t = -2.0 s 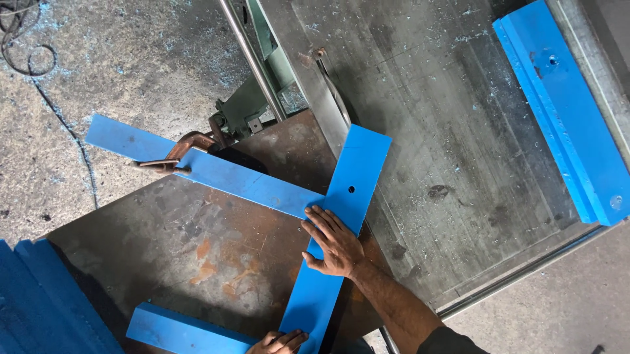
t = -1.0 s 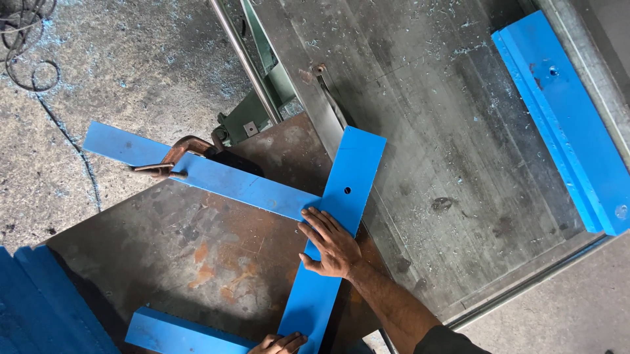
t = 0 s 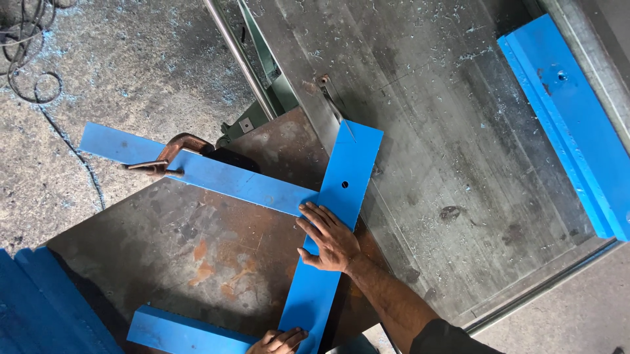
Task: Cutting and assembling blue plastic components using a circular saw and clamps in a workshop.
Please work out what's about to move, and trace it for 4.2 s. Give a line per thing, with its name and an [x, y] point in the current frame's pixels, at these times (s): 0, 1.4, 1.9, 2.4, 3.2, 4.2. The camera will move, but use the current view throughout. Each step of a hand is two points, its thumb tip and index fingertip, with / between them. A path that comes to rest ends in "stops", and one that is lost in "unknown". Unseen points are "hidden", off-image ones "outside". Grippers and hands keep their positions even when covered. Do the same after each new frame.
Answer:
blue plastic plank with two holes: [326, 243] [319, 247] [320, 248] [317, 267] outside hidden
rusty steel sliding saw table: [224, 250] [220, 256] [221, 262] [291, 238] stops
left hand: [297, 342]/[305, 336] [293, 346]/[295, 342] outside/[305, 330] outside outside outside
right hand: [300, 250]/[298, 218] [298, 252]/[297, 222] [298, 263]/[302, 238] outside outside outside

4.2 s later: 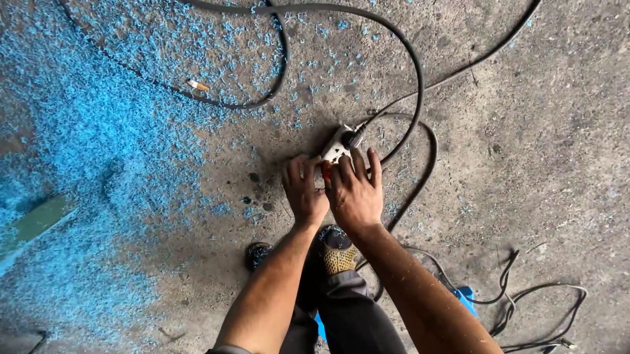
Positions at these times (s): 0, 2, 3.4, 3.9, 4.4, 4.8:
left hand: [327, 173]/[318, 157] outside outside outside outside outside
right hand: [331, 181]/[333, 162] outside outside outside outside unknown

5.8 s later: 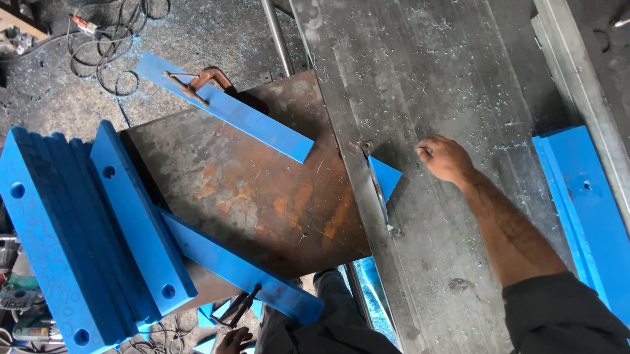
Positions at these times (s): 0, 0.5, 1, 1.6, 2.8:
triangular blue plastic offcut: [386, 177] [386, 177] [386, 177] [378, 171] [414, 201]
left hand: [245, 326]/[245, 328] [246, 327]/[247, 330] [247, 328]/[247, 334] [228, 328]/[231, 316] [221, 291]/[227, 283]
right hand: [420, 151]/[418, 148] [387, 144]/[374, 138] [374, 146]/[359, 148] [373, 149]/[361, 151] [420, 221]/[421, 188]

